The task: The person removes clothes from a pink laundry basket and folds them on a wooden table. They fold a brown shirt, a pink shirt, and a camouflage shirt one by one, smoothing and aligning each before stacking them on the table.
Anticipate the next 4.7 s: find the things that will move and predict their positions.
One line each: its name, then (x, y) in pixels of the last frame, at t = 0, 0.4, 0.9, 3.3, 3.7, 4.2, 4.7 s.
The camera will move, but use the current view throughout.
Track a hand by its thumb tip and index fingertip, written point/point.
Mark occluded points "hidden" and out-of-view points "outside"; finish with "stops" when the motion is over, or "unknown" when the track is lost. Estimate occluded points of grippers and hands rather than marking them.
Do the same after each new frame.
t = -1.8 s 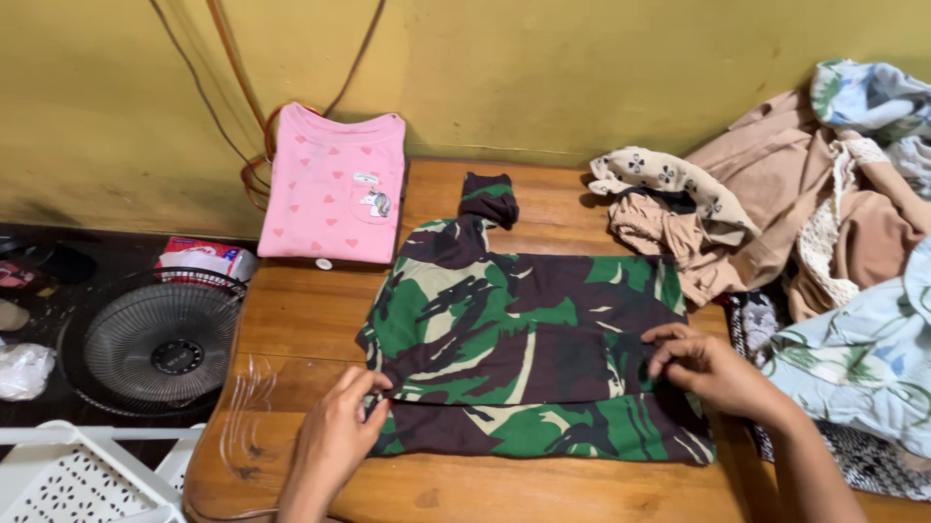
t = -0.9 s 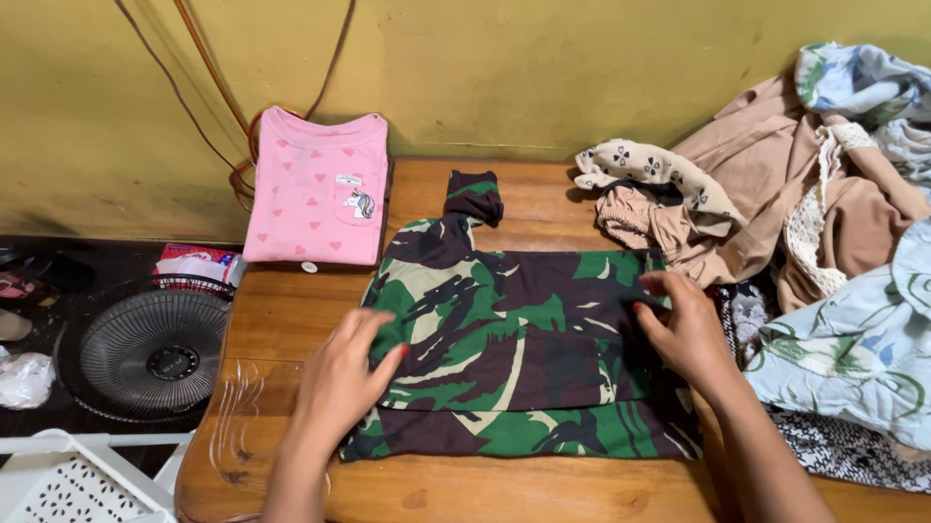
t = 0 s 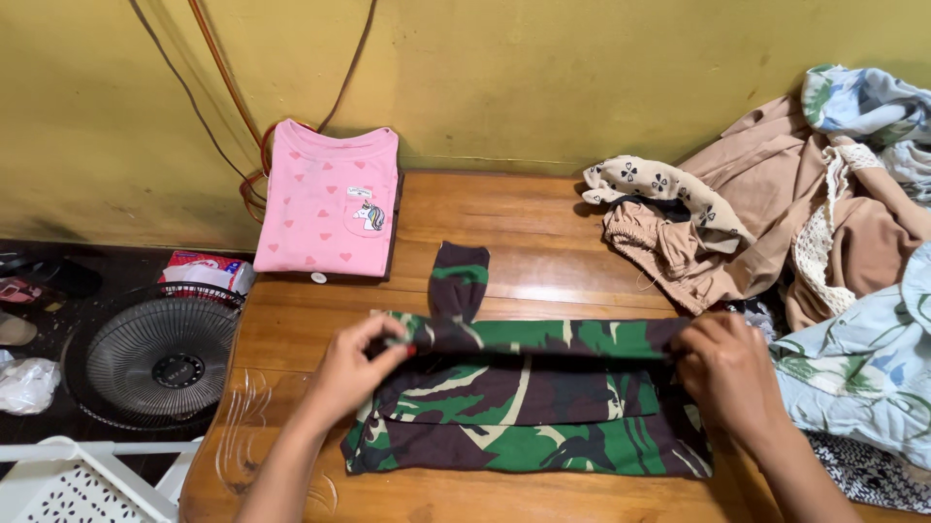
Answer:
left hand: (407, 347)/(404, 339) (414, 374)/(410, 365) (406, 365)/(414, 358) (425, 350)/(415, 361) (427, 368)/(413, 366) (460, 359)/(454, 327) (455, 361)/(424, 308)
right hand: (685, 360)/(679, 340) (623, 354)/(634, 334) (471, 268)/(486, 256) unknown

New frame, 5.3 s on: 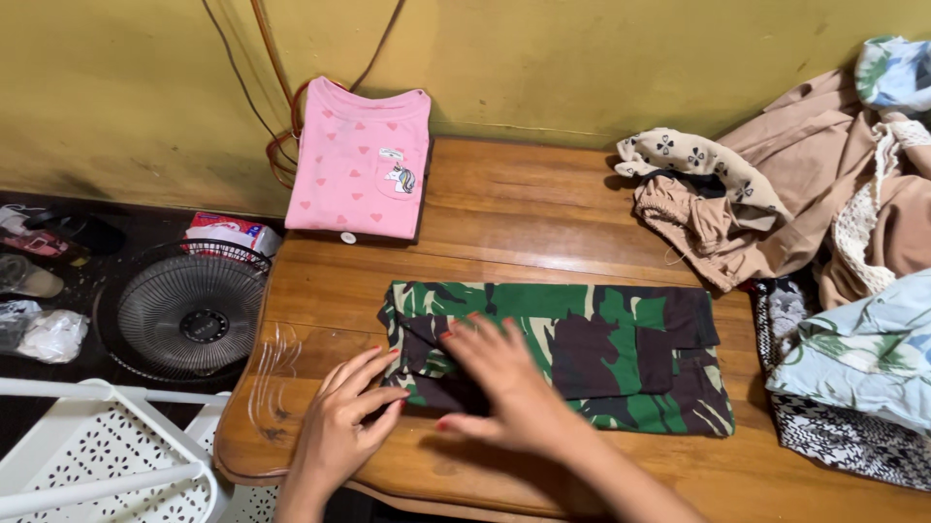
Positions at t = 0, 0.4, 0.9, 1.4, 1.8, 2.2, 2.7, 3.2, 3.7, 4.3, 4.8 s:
green camouflage shirt: (556, 356) (536, 362) (537, 357) (599, 343) (621, 355) (616, 356) (604, 359) (578, 347) (551, 309) (540, 311) (382, 134)
left hand: (398, 405)/(402, 391) (352, 387)/(392, 345) (333, 367)/(385, 311) (618, 379)/(587, 297) (604, 340)/(566, 285) (594, 351)/(557, 294) (567, 345)/(552, 294) (548, 381)/(502, 332) (513, 349)/(475, 322) (501, 306)/(486, 295) (329, 141)/(317, 89)
right hand: (454, 413)/(456, 337) (417, 394)/(404, 349) (521, 328)/(518, 271) (652, 315)/(572, 277) (721, 348)/(663, 309) (757, 327)/(698, 296) (570, 334)/(579, 300) (555, 336)/(558, 285) (584, 309)/(630, 284) (582, 304)/(574, 303) (458, 133)/(453, 121)

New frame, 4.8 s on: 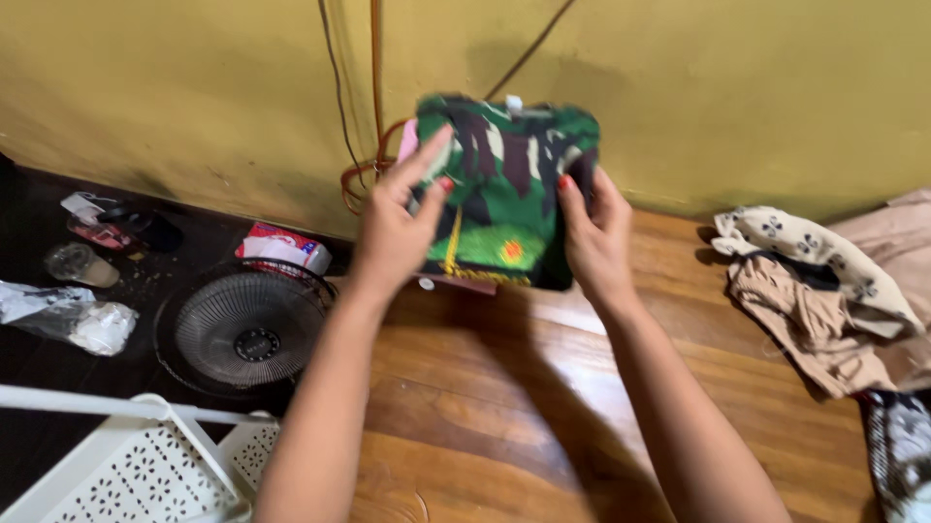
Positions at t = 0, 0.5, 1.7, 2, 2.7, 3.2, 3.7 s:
green camouflage shirt: (502, 192) (450, 196) (440, 199) stops
black-and-white patterned garment: (902, 458) (902, 458) (902, 458) (902, 458) outside outside outside
left hand: (441, 188)/(442, 138) (391, 190)/(382, 179) (624, 314)/(616, 269) (752, 421)/(745, 370) (751, 420)/(743, 376) (755, 425)/(748, 378) (757, 423)/(751, 378)
right hand: (566, 193)/(561, 179) (490, 220)/(492, 221) (650, 314)/(665, 289) (835, 399)/(865, 374) outside outside/(930, 393) outside

